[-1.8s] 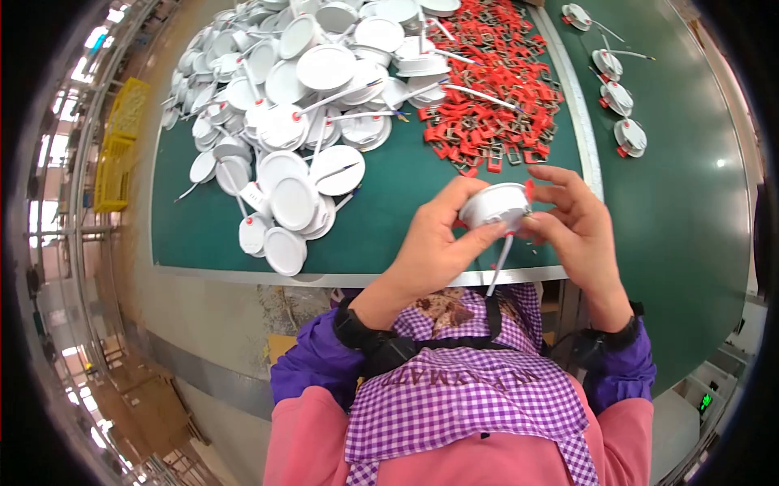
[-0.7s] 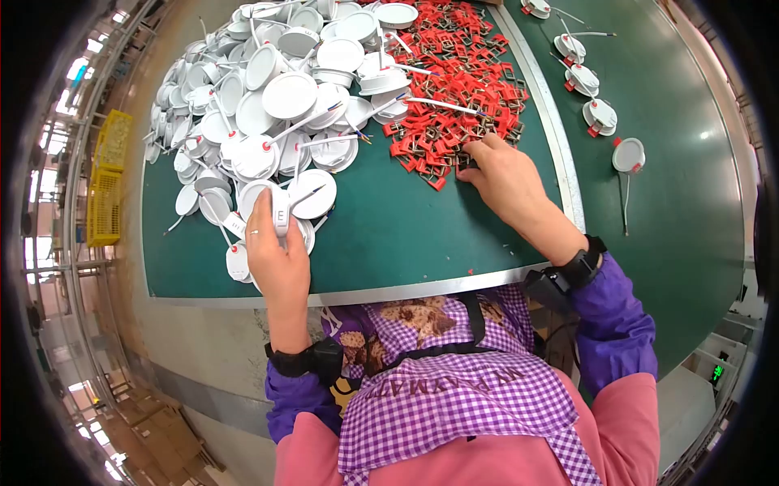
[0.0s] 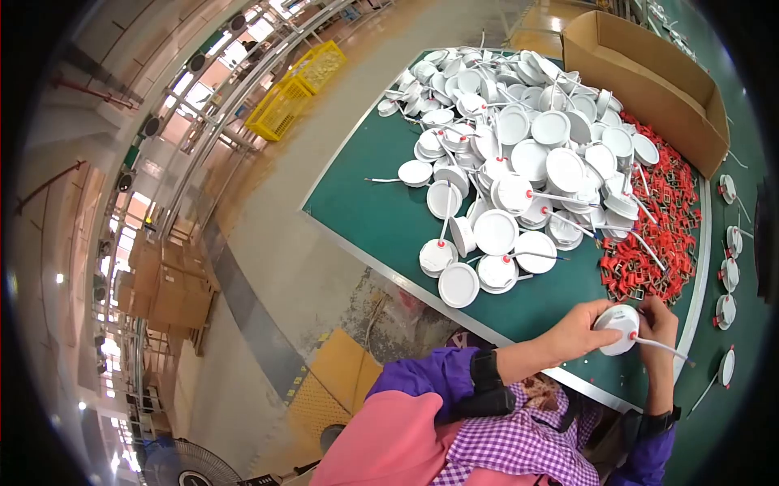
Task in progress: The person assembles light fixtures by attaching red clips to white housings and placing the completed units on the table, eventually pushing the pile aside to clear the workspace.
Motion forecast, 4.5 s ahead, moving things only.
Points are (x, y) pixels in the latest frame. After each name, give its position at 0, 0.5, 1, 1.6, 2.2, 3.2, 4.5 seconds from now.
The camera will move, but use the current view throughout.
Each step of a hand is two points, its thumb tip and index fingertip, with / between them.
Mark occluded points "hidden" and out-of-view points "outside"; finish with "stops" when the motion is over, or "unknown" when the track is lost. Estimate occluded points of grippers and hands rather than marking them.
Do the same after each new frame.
white round light housing with cable: (617, 329) (620, 323) (628, 318) (629, 325) (631, 327) (623, 349) (616, 319)
red spring clip: hidden (691, 298) (656, 312) (642, 320) (646, 323) (640, 344) hidden
left hand: (619, 335)/(624, 319) (622, 330)/(623, 311) (625, 328)/(626, 313) (630, 340)/(631, 329) (631, 340)/(631, 329) (620, 367)/(626, 353) (600, 309)/(598, 293)
right hand: (639, 313)/(643, 312) (698, 301)/(695, 307) (659, 326)/(661, 319) (640, 343)/(644, 331) (644, 346)/(647, 333) (632, 365)/(640, 355) (646, 324)/(650, 321)

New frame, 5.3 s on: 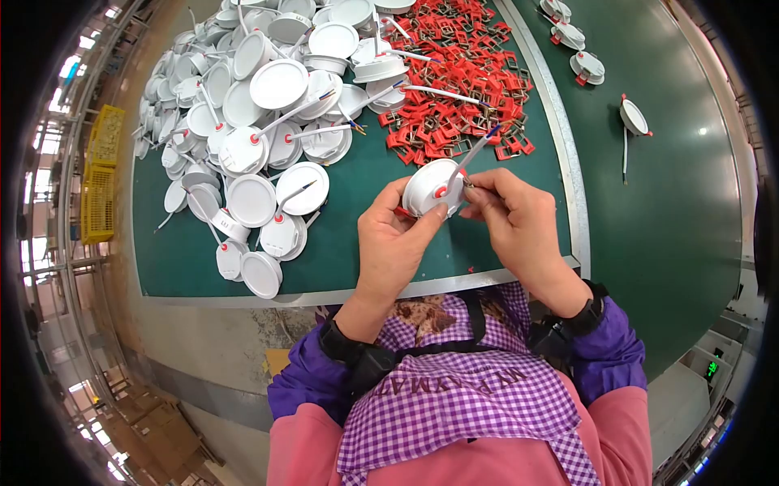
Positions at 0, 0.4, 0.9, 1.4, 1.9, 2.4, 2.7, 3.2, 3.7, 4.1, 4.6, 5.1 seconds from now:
white round light housing with cable: (435, 190) (431, 205) (504, 219) (617, 148) stops
white round light housing with cable: (260, 275) (260, 275) (260, 275) (262, 276) (286, 268) (369, 232) (423, 203) (434, 196) (451, 229) (453, 220) (442, 229) (446, 231)
red spring clip: (402, 211) (394, 223) (468, 233) (600, 148) stops
red spring clip: (466, 180) (481, 176) (530, 188) hidden hidden hidden hidden hidden hidden hidden hidden hidden
red spring clip: hidden hidden hidden hidden (503, 169) (461, 190) (450, 186) (462, 175) (485, 210) (487, 214) (458, 261) (443, 268)
red spring clip: hidden hidden hidden hidden hidden (525, 146) (525, 146) (525, 146) (525, 146) (525, 146) (526, 163) (525, 165)
left hand: (445, 205)/(431, 180) (452, 220)/(442, 190) (488, 246)/(484, 203) (278, 276)/(244, 267) (304, 272)/(276, 254) (367, 246)/(361, 216) (431, 216)/(418, 197) (444, 213)/(430, 192) (454, 252)/(451, 222) (455, 239)/(444, 208) (422, 217)/(434, 193) (451, 239)/(445, 203)
right hand: (472, 193)/(472, 186) (483, 204)/(488, 162) (534, 213)/(527, 187) (557, 171)/(553, 159) (518, 183)/(518, 176) (471, 198)/(475, 198) (458, 208)/(467, 190) (473, 204)/(474, 192) (481, 237)/(483, 206) (520, 180)/(522, 156) (525, 174)/(534, 169) (536, 191)/(534, 182)

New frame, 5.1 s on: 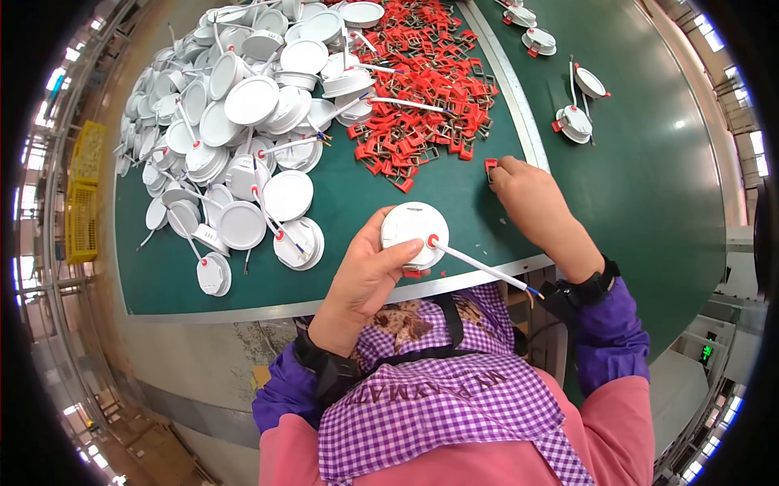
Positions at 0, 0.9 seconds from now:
white round light housing with cable: (414, 236) (422, 216)
red spring clip: (491, 168) (445, 196)
left hand: (419, 243)/(413, 209) (440, 230)/(430, 206)
right hand: (504, 192)/(501, 183) (460, 224)/(458, 212)

